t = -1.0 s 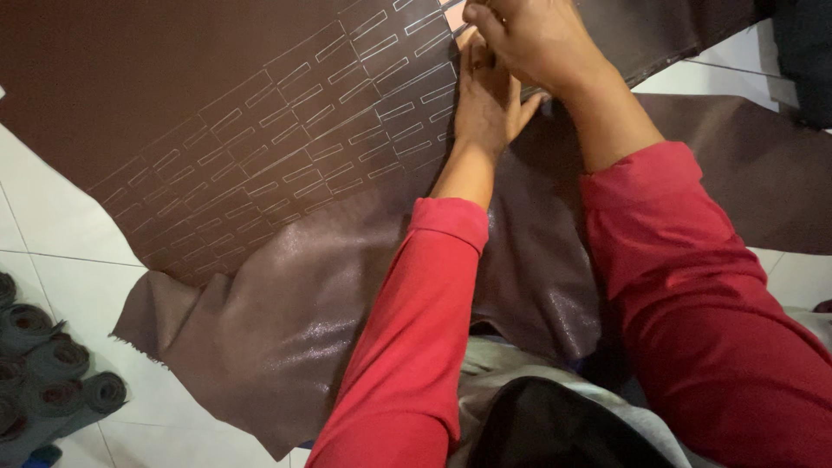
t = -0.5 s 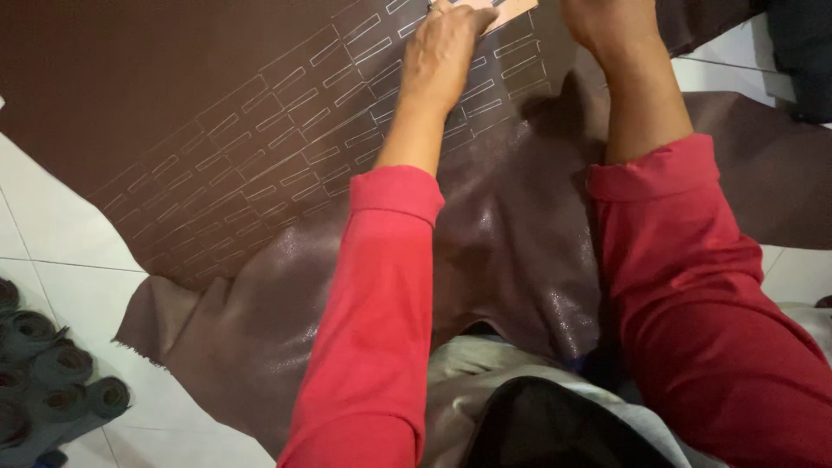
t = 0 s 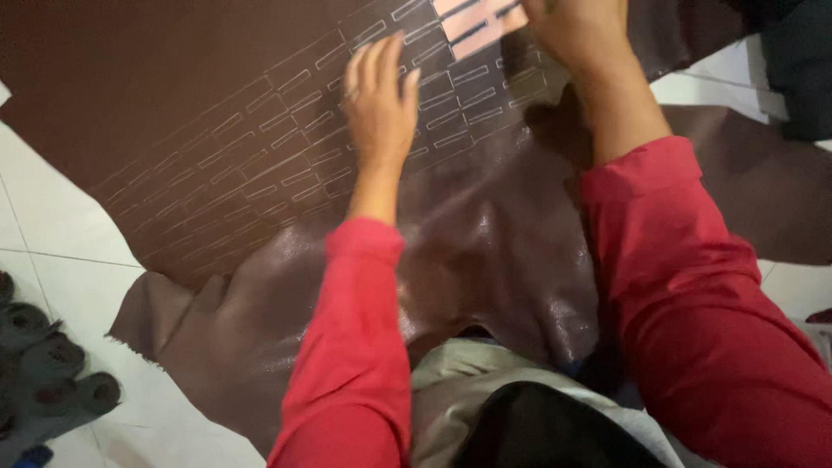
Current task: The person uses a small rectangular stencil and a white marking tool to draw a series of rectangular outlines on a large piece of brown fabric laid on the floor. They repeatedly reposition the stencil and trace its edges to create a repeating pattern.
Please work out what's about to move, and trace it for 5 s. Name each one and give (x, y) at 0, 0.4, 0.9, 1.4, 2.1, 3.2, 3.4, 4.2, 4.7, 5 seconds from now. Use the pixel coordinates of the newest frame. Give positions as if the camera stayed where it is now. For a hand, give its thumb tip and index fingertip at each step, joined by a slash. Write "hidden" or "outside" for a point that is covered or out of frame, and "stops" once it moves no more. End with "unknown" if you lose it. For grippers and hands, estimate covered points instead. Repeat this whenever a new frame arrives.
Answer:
pink slotted stencil: (481, 22) (456, 42) (451, 111) (460, 104) (464, 97) outside outside outside outside outside
large brown fabric sheet with white outlines: (286, 110) (286, 110) (286, 110) (286, 110) (286, 110) (331, 123) (326, 113) (353, 75) (334, 101) (335, 102)
left hand: (415, 73)/(396, 35) (334, 129)/(279, 107) (336, 123)/(285, 100) (349, 113)/(293, 90) (350, 109)/(298, 87) (121, 226)/(140, 222) (146, 255)/(144, 258) (185, 299)/(132, 313) (183, 267)/(176, 272) (190, 273)/(191, 279)
right hand: (531, 2)/(545, 3) (474, 82)/outside (452, 106)/(436, 53) (458, 111)/(448, 37) (471, 93)/(477, 53) outside outside outside (650, 21)/(666, 7) (652, 7)/(668, 0)

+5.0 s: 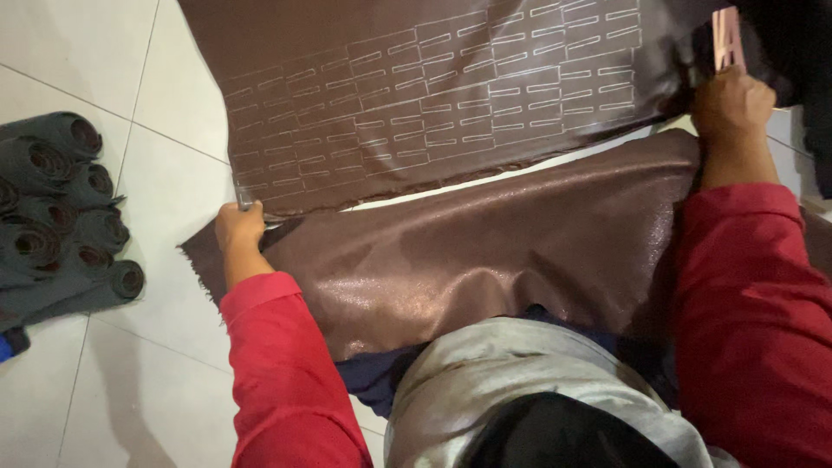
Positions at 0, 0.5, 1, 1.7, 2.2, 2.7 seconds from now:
pink slotted stencil: (728, 39) outside (735, 5) (707, 9) outside (786, 166)
large brown fabric sheet with white outlines: (455, 78) (460, 45) (457, 34) (453, 51) (454, 51) (467, 71)
thin white marking pen: hidden hidden (778, 89) (753, 88) (760, 72) hidden
left hand: (259, 197)/(254, 205) (204, 111)/(197, 104) (246, 111)/(223, 118) (227, 118)/(229, 143) (231, 139)/(223, 151) (239, 286)/(202, 264)
right hand: (707, 87)/(720, 85) (740, 23)/outside (721, 56)/(722, 51) (688, 66)/(687, 68) (683, 65)/(688, 57) (736, 201)/(759, 188)

